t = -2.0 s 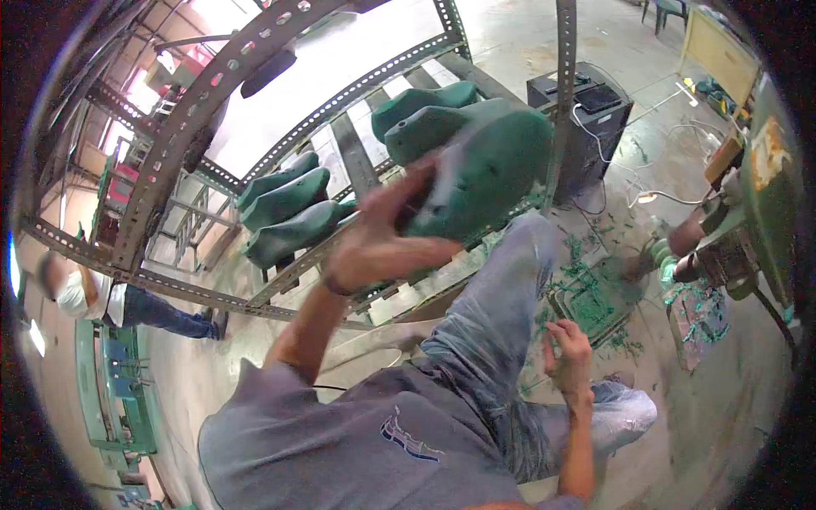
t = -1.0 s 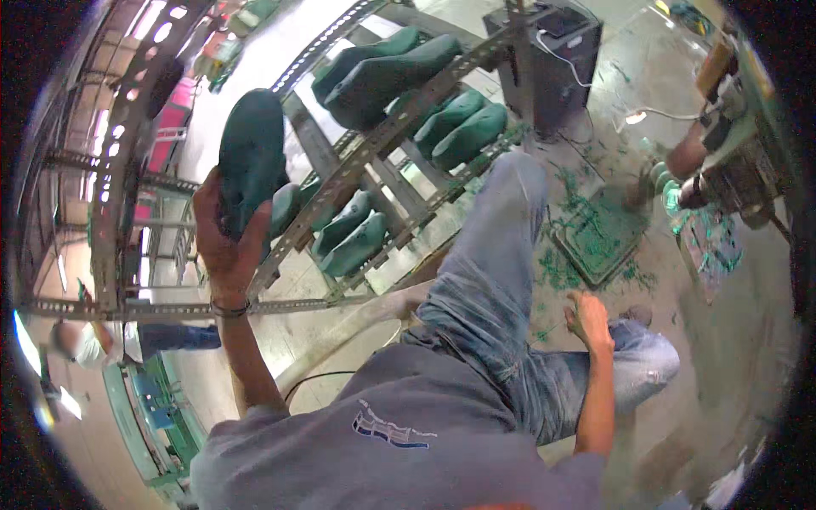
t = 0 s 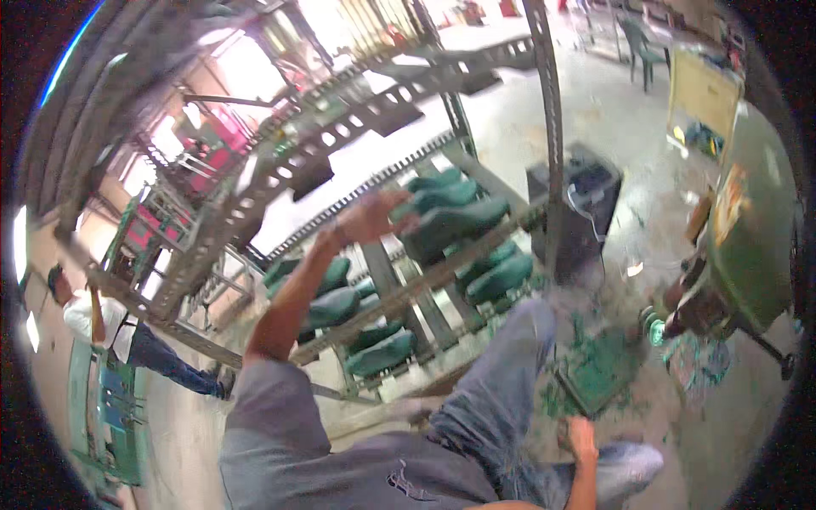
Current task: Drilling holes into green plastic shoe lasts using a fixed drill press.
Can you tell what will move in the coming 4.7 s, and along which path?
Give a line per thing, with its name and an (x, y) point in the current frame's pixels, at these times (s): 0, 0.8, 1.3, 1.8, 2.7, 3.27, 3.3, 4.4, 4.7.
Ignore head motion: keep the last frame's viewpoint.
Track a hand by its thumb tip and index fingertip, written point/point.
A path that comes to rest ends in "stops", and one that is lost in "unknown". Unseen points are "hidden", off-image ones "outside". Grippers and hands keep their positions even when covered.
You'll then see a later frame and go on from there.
green plastic shoe last: hidden (109, 63) (125, 50) (262, 132) (570, 389) (565, 394) (565, 395) (613, 371) (628, 364)
right hand: (559, 433)/(563, 422) (559, 423)/(566, 411) (556, 426)/(566, 417) (541, 413)/(547, 396) (575, 405)/(562, 395) (567, 415)/(549, 399) (568, 415)/(550, 399) (591, 382)/(620, 383) (609, 377)/(621, 363)

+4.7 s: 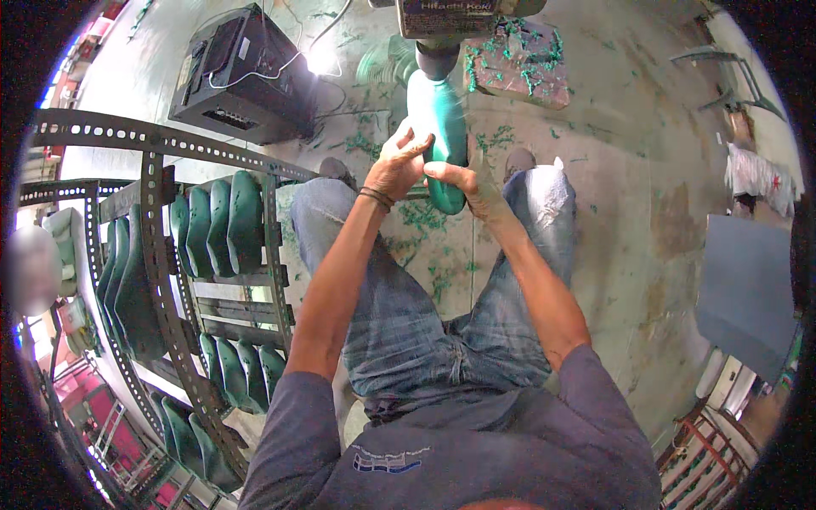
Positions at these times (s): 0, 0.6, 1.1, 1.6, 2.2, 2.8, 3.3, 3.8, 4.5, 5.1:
left hand: (429, 138)/(430, 118) (428, 131)/(426, 107) (426, 129)/(430, 108) (399, 106)/(412, 110) (416, 123)/(423, 113) (419, 121)/(423, 108) (429, 134)/(426, 113) (416, 128)/(422, 113) (421, 134)/(422, 110) (426, 139)/(425, 112)

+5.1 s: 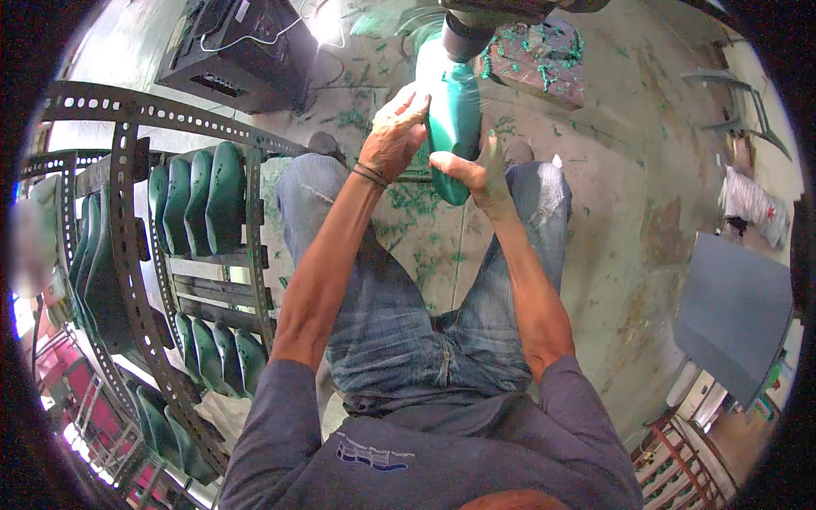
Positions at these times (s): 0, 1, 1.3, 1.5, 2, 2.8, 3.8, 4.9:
green plastic shoe last: (451, 119) (449, 99) stops
left hand: (432, 122)/(435, 93) (445, 134)/(451, 101) (466, 132)/(448, 80) (467, 122)/(448, 72) (467, 126)/(449, 72) (465, 127)/(440, 71) (469, 123)/(445, 75) (475, 125)/(452, 75)
right hand: (440, 155)/(452, 119) (437, 142)/(476, 103) (436, 144)/(474, 96) (439, 141)/(475, 96) (441, 134)/(474, 87) stops

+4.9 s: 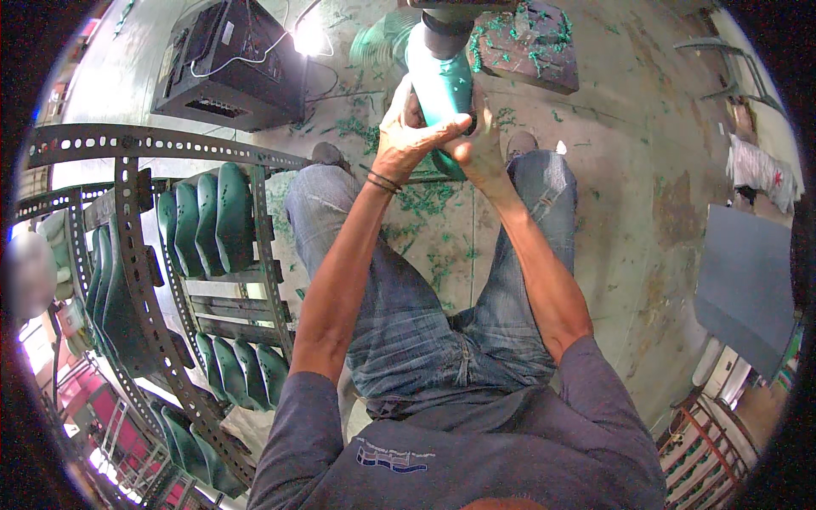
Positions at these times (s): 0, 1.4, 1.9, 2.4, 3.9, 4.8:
green plastic shoe last: (442, 93) (447, 108) (445, 108) (449, 113) (448, 103) (433, 102)
left hand: (470, 122)/(441, 74) (441, 104)/(432, 78) (436, 101)/(431, 78) (445, 103)/(435, 78) (442, 106)/(431, 77) (420, 113)/(412, 91)
right hand: (435, 137)/(468, 82) (441, 139)/(450, 109) (440, 137)/(439, 123) (444, 141)/(449, 109) (439, 141)/(467, 95) (441, 150)/(476, 93)

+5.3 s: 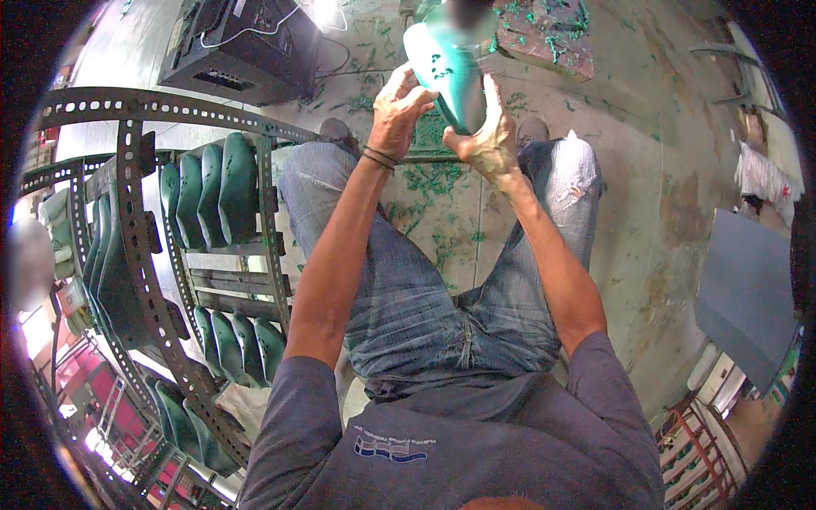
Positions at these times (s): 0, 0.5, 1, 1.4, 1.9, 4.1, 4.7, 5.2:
green plastic shoe last: (446, 78) (451, 63) (448, 55) (449, 54) (447, 53) (467, 80) (466, 84) (458, 81)
left hand: (435, 93)/(433, 70) (450, 85)/(432, 61) (477, 93)/(450, 55) stops
right hand: (452, 126)/(487, 76) (440, 115)/(481, 80) (455, 109)/(474, 68) (455, 111)/(479, 70) (459, 111)/(464, 97) (458, 116)/(494, 86) (456, 115)/(482, 88) (449, 116)/(478, 87)

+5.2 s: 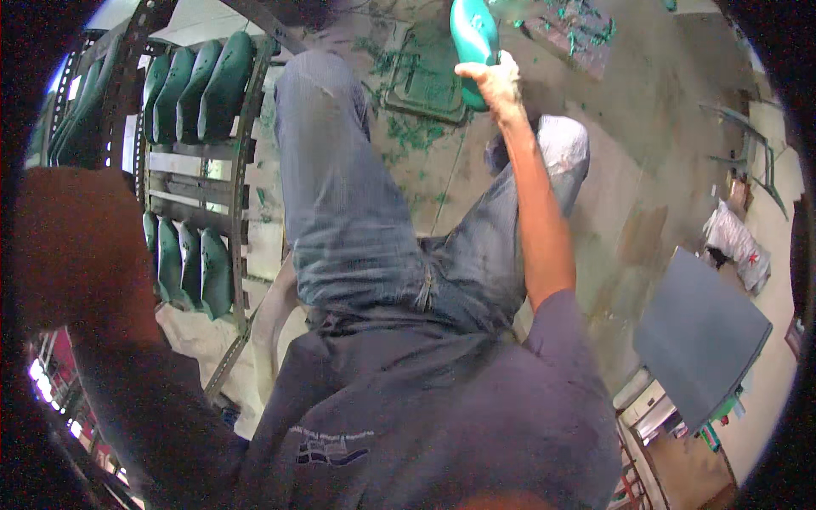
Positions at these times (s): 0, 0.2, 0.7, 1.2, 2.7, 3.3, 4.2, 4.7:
green plastic shoe last: (476, 45) (472, 46) (467, 48) (453, 109) (436, 137) (454, 127) (458, 82) (455, 86)
left hand: (217, 178)/(204, 163) (235, 130)/(224, 115) (238, 92)/(232, 75) (412, 77)/(411, 71) (411, 53)/(419, 67) (413, 54)/(417, 75) (406, 47)/(413, 47) (401, 42)/(422, 51)
right hand: (458, 71)/(491, 57) (457, 72)/(489, 56) (453, 72)/(496, 57) (484, 108)/(435, 110) (441, 193)/(472, 137) (506, 144)/(463, 138) (505, 123)/(507, 101) (454, 117)/(502, 86)

